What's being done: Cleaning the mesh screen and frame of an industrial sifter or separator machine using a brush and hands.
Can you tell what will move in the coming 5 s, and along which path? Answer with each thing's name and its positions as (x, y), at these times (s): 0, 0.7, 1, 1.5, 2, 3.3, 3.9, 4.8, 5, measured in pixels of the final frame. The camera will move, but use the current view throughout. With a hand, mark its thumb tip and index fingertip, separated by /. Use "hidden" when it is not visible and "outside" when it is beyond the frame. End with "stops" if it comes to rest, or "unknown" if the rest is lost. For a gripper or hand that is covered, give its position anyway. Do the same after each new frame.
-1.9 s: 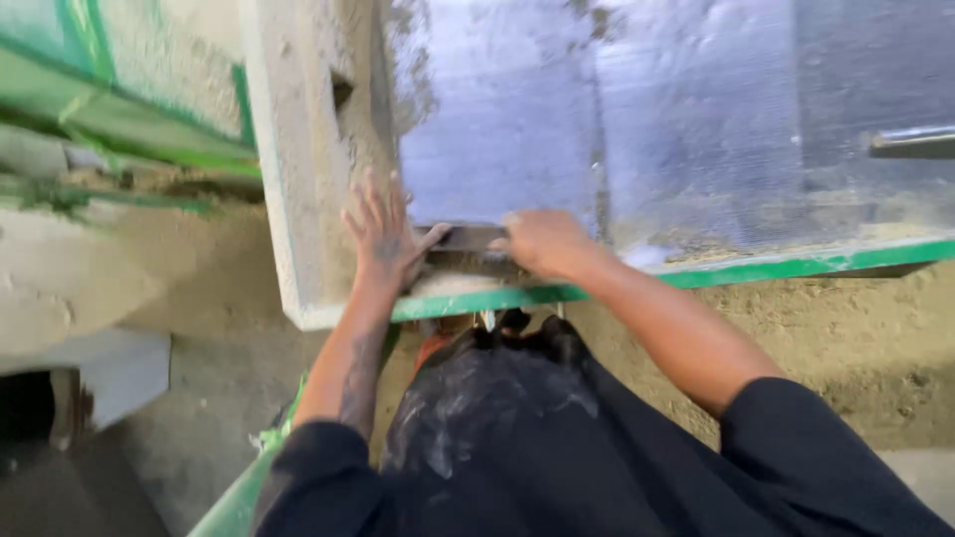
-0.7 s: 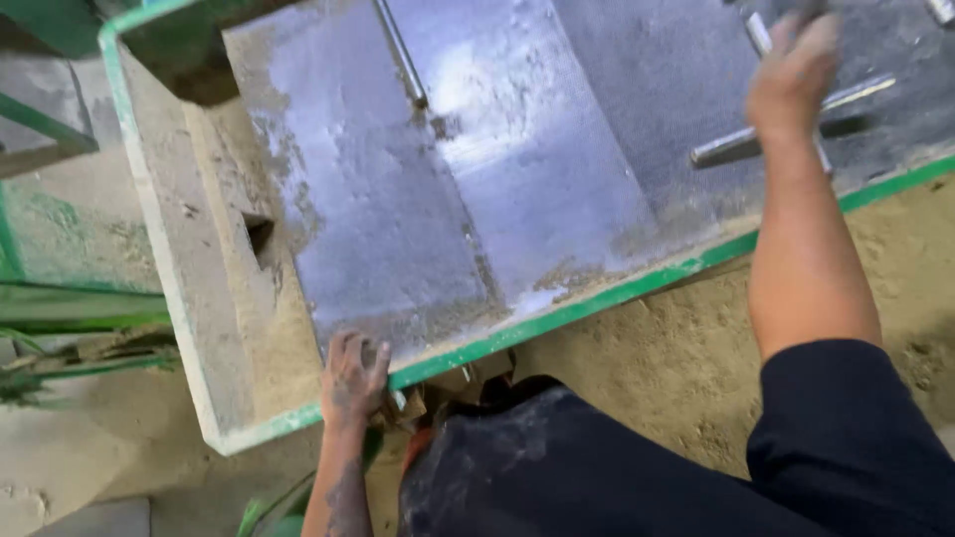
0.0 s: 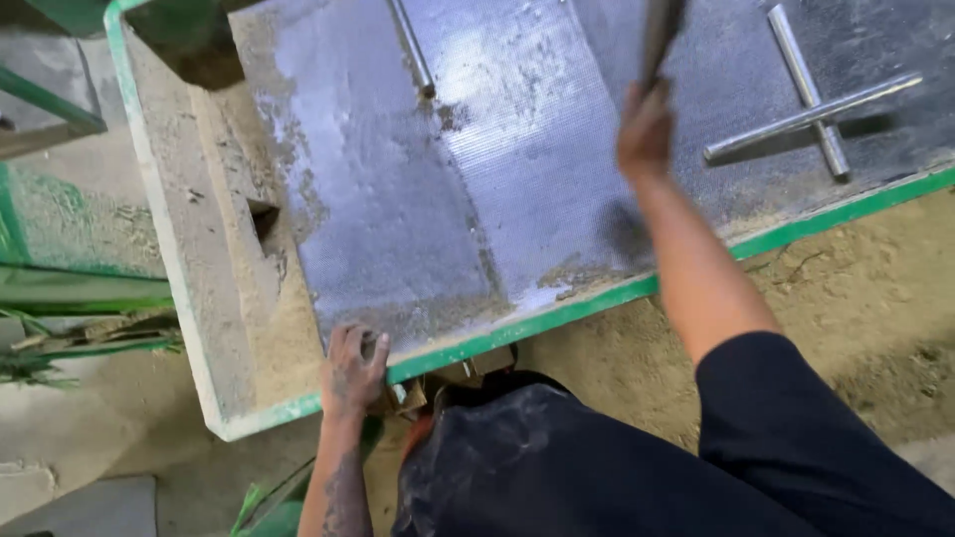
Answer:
dark wire brush: (657, 42) (404, 294) (404, 295) (299, 279) (336, 200) (482, 158) (438, 205) (428, 152) (314, 273)
left hand: (382, 338)/(367, 331) (376, 355)/(323, 327) (390, 314)/(346, 261) (344, 317)/(302, 250) (334, 326)/(289, 259) (528, 281)/(498, 243) (497, 294)/(466, 270) (299, 334)/(299, 314) (256, 347)/(260, 326)
right hand: (630, 90)/(641, 87) (451, 313)/(463, 301) (429, 321)/(442, 311) (377, 301)/(385, 293) (376, 266)/(397, 261) (548, 169)/(547, 172) (499, 218)/(491, 211) (446, 194)/(449, 184) (339, 254)/(369, 255)

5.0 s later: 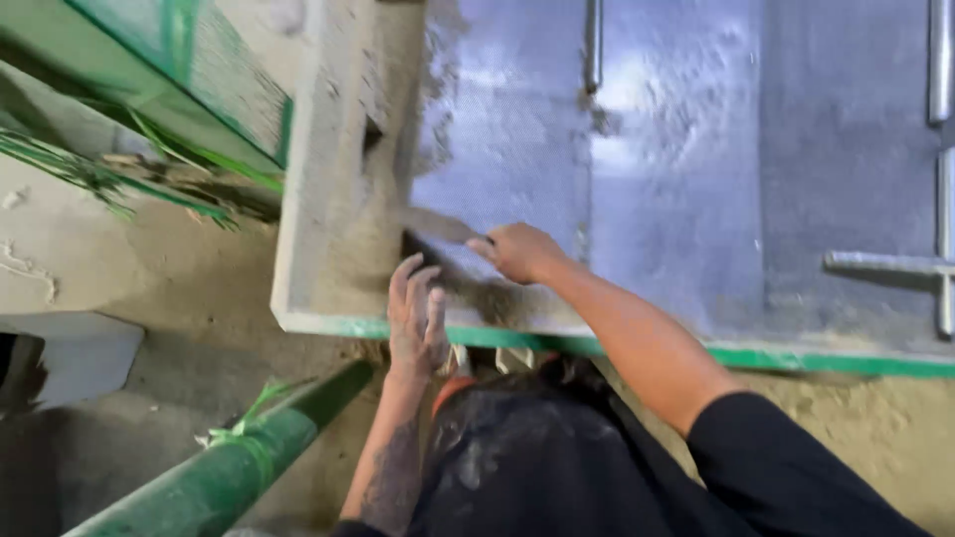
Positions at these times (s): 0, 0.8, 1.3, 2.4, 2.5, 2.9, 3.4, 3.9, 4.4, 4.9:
dark wire brush: (452, 231) (644, 302) (516, 292) (516, 326) (532, 316) (614, 329) (641, 327) (683, 356) (680, 496) (746, 531)
left hand: (431, 289)/(429, 267) (368, 281)/(360, 263) (514, 282)/(501, 237) (507, 308)/(493, 255) (521, 300)/(507, 251) (603, 314)/(578, 271) (487, 487)/(476, 442) outside outside outside
right hand: (487, 226)/(504, 236) (668, 309)/(692, 301) (528, 300)/(557, 308) (541, 335)/(563, 331) (552, 326)/(574, 325) (644, 333)/(661, 324) (684, 344)/(705, 329) (716, 370)/(758, 355) (727, 524)/(756, 509) outside

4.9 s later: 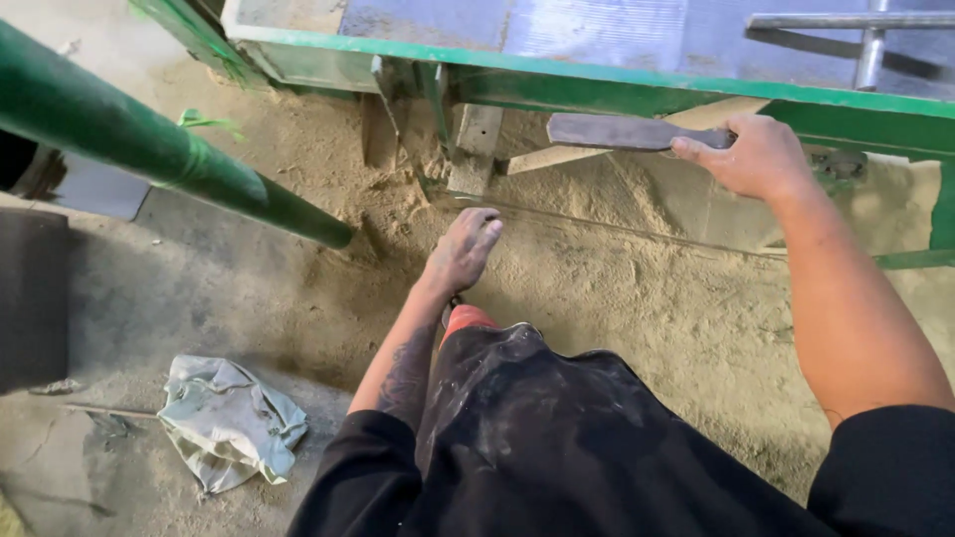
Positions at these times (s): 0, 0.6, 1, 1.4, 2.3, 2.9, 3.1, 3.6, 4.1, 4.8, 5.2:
dark wire brush: (639, 134) outside (510, 20) (428, 15) (493, 34) (550, 29) (578, 20) (561, 10) (467, 12) (594, 33) (468, 32)
left hand: (496, 224)/(494, 212) outside (499, 2)/outside outside (486, 14)/outside outside outside outside (453, 18)/outside (583, 9)/outside (461, 21)/outside
right hand: (673, 152)/(725, 162) outside/(664, 2) (535, 10)/(557, 30) (450, 10)/(446, 12) (514, 35)/(542, 47) (571, 26)/(586, 46) (601, 16)/(615, 34) outside/(582, 16) outside (610, 36)/(619, 46) (486, 30)/(497, 42)

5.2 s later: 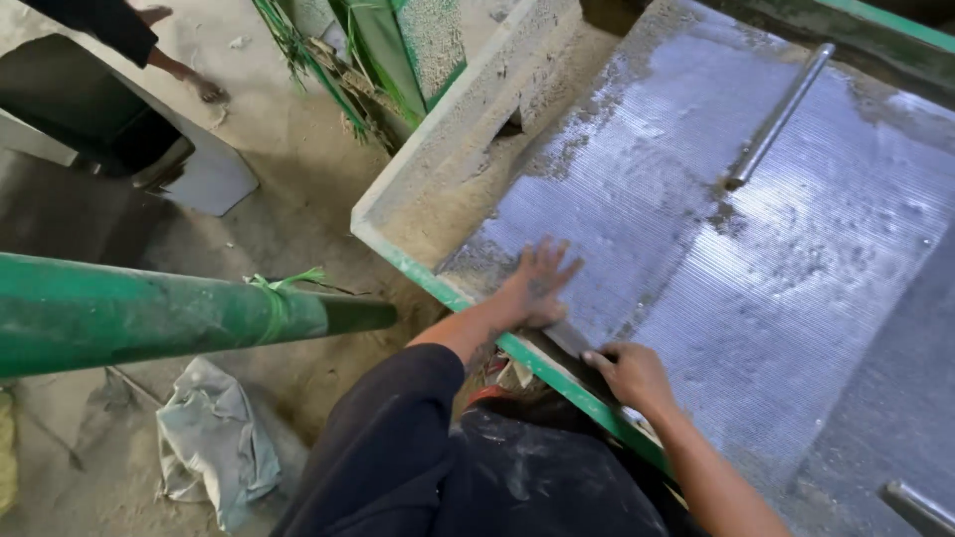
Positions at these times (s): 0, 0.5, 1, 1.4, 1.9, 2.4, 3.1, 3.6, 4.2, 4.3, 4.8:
dark wire brush: (569, 339) (644, 407) (594, 336) (574, 329) (644, 375) (604, 352) (611, 350) (589, 314) (501, 249) (507, 267) (707, 408)
left hand: (566, 315)/(581, 261) (644, 371)/(647, 305) (590, 308)/(599, 244) (573, 298)/(578, 236) (641, 349)/(663, 285) (614, 318)/(622, 255) (608, 317)/(623, 258) (593, 281)/(604, 224) (500, 230)/(514, 174) (507, 237)/(519, 181) (697, 375)/(707, 314)
right hand: (586, 363)/(594, 363) (666, 424)/(674, 426) (616, 354)/(624, 354) (596, 350)/(608, 353) (663, 394)/(673, 396) (628, 369)/(639, 373) (635, 369)/(642, 376) (605, 327)/(620, 338) (516, 272)/(532, 279) (525, 281)/(542, 287) (727, 422)/(739, 420)

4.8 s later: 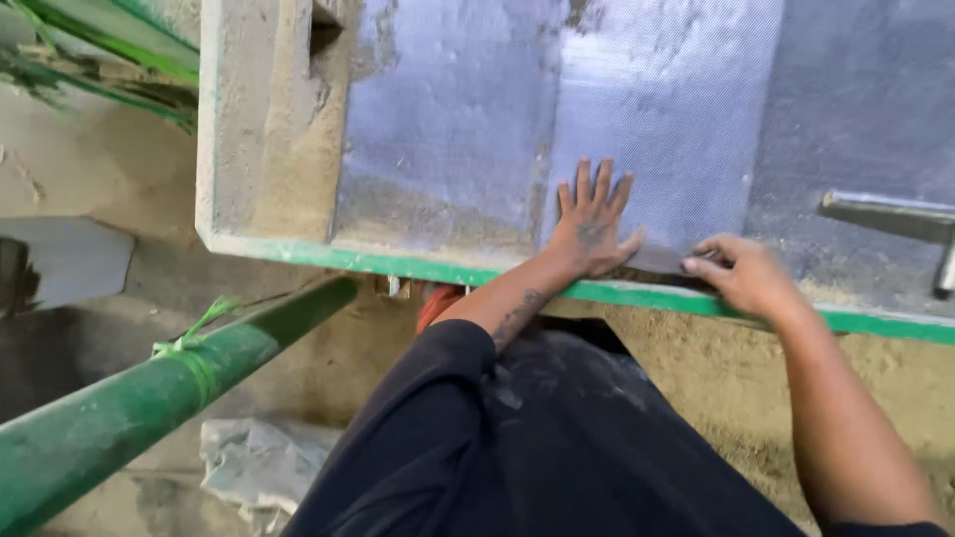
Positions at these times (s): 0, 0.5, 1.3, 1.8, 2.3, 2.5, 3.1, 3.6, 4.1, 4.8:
dark wire brush: (658, 261) (342, 189) (571, 239) (373, 230) (489, 248) (375, 233) (623, 256) (391, 214) (538, 233) (370, 222)
left hand: (636, 236)/(619, 171) (330, 164)/(297, 103) (550, 210)/(554, 149) (362, 202)/(362, 147) (470, 224)/(473, 162) (375, 213)/(372, 150) (607, 235)/(622, 178) (391, 186)/(381, 130) (529, 200)/(519, 141) (362, 183)/(334, 138)
right hand: (680, 266)/(693, 256) (362, 193)/(379, 197) (594, 247)/(608, 245) (390, 228)/(411, 233) (507, 252)/(532, 253) (408, 247)/(439, 248) (644, 265)/(668, 266) (415, 221)/(448, 227) (561, 240)/(588, 247) (395, 230)/(430, 232)

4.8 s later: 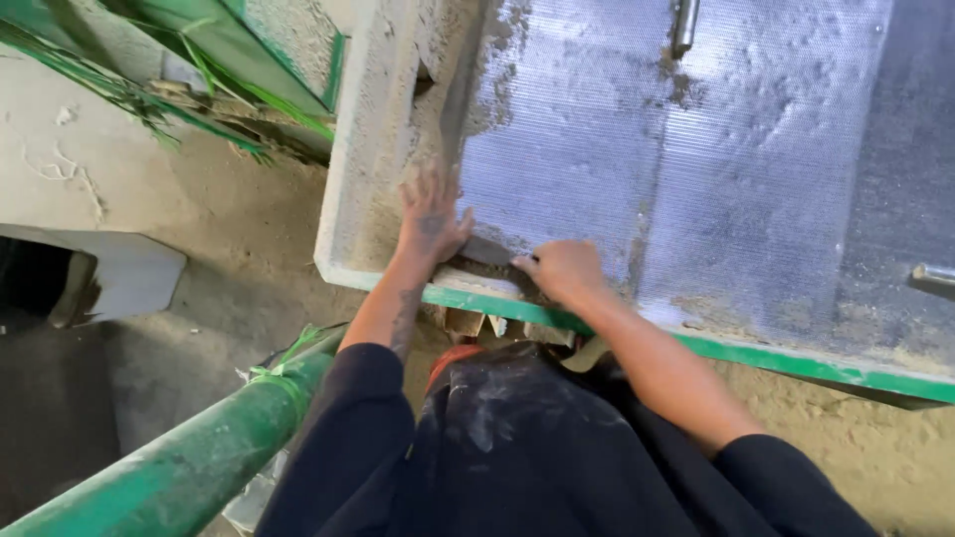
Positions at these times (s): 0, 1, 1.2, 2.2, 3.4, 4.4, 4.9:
dark wire brush: (486, 252) (530, 246) (479, 249) (548, 159) (694, 230) (519, 302) (649, 318)
left hand: (478, 213)/(457, 168) (520, 214)/(517, 152) (470, 200)/(447, 143) (469, 243)/(439, 214) (488, 247)/(452, 214) (491, 271)/(471, 257) (645, 301)/(623, 288)
right hand: (519, 263)/(546, 266) (556, 259)/(584, 270) (501, 264)/(520, 251) (567, 194)/(569, 189) (731, 247)/(743, 256) (555, 310)/(590, 307) (676, 322)/(702, 338)

